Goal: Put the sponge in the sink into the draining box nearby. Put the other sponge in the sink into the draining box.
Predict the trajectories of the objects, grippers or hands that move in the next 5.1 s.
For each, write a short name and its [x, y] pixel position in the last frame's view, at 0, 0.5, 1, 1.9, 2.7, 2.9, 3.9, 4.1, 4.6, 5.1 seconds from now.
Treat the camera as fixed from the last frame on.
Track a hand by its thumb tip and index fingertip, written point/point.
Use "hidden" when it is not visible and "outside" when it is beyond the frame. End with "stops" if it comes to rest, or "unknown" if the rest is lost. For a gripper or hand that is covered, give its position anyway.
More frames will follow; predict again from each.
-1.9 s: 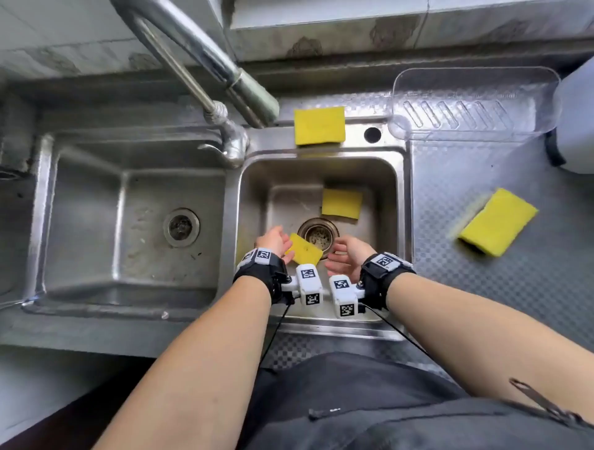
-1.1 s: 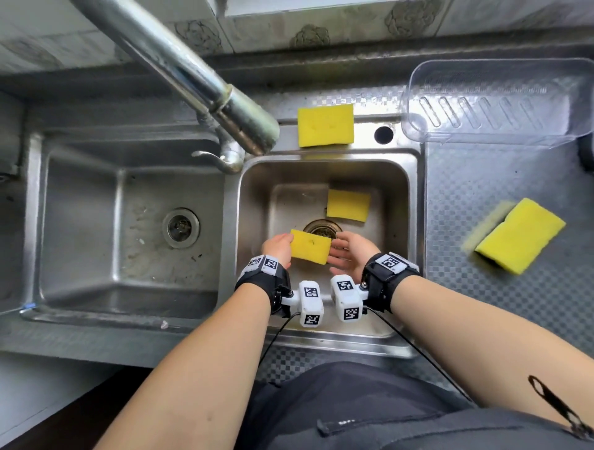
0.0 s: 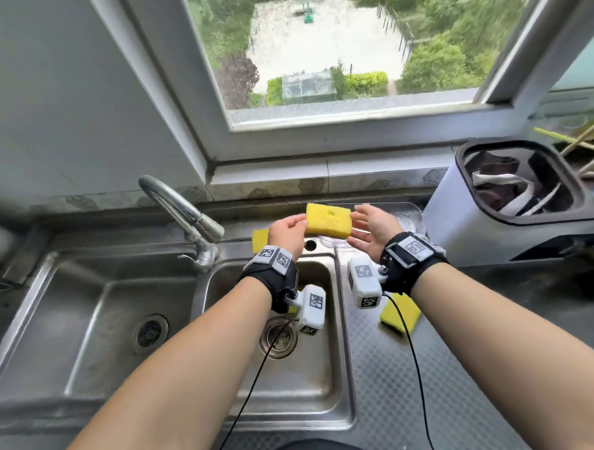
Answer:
yellow sponge with green scouring side: [292, 309] [292, 309] [292, 309] [292, 309] [294, 297] [291, 297] [301, 271] [332, 246] [361, 220] [358, 223]
left hand: [306, 220]/[309, 215] [321, 219]/[323, 215] [317, 222]/[317, 219] [259, 290]/[263, 289] [279, 298]/[279, 298] [279, 303]/[278, 300] [283, 265]/[285, 269] [313, 242]/[313, 246] [347, 214]/[349, 215] [334, 217]/[338, 217]
right hand: [354, 208]/[348, 213] [350, 206]/[349, 216] [354, 202]/[355, 208] [309, 265]/[305, 274] [293, 293]/[311, 302] [291, 296]/[305, 302] [320, 269]/[317, 270] [355, 243]/[351, 242] [379, 217]/[380, 225] [376, 214]/[377, 219]

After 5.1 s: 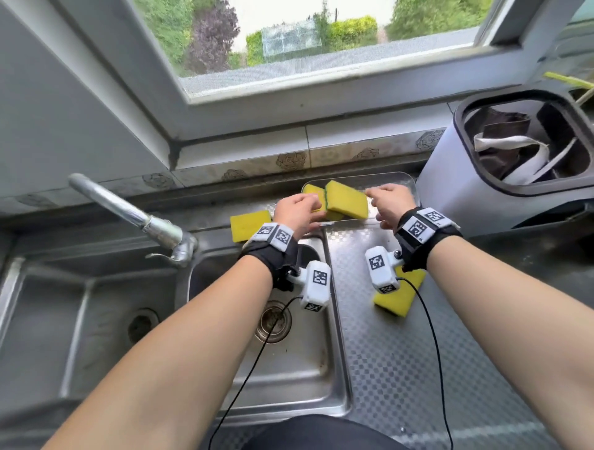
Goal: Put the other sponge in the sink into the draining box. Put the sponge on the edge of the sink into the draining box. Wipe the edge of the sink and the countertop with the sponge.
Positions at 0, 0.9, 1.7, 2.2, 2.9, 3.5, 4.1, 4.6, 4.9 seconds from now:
yellow sponge with green scouring side: [251, 225] [251, 225] [264, 205] [364, 185] [370, 197] stops
yellow sponge with green scouring side: [400, 291] [400, 291] [400, 291] [400, 291] [400, 291] [400, 291] [391, 297] [360, 317] [315, 304]
left hand: [317, 198]/[322, 198] [229, 258]/[234, 250] [242, 216]/[241, 201] [347, 184]/[345, 173] [359, 193]/[351, 185] [349, 236]/[343, 226] [364, 299]/[362, 288] [353, 317]/[349, 307] [303, 311]/[304, 302]
right hand: [364, 190]/[365, 196] [271, 237]/[275, 237] [274, 200]/[278, 198] [372, 176]/[371, 186] [375, 188]/[375, 190] [391, 204]/[390, 208] [392, 276]/[393, 267] [369, 302]/[366, 281] [336, 297]/[346, 276]

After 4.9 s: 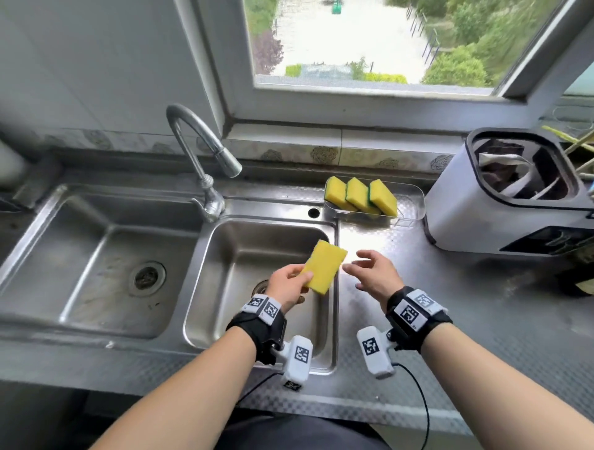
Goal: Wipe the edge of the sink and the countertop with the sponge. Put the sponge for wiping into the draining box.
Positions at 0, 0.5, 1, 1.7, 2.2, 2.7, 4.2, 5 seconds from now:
yellow sponge with green scouring side: [324, 266] [293, 264] [304, 342] [169, 344] [202, 239] [302, 251] [394, 181] [416, 189]
left hand: [311, 273]/[311, 269] [295, 278]/[299, 282] [217, 303]/[224, 303] [139, 320]/[153, 320] [152, 315]/[163, 314] [206, 284]/[213, 284] [380, 184]/[372, 178] [404, 195]/[397, 197]
right hand: [342, 265]/[352, 254] [294, 263]/[294, 256] [313, 342]/[324, 337] [169, 351]/[174, 353] [220, 242]/[215, 242] [313, 246]/[315, 244] [403, 194]/[412, 197] [398, 205]/[403, 197]

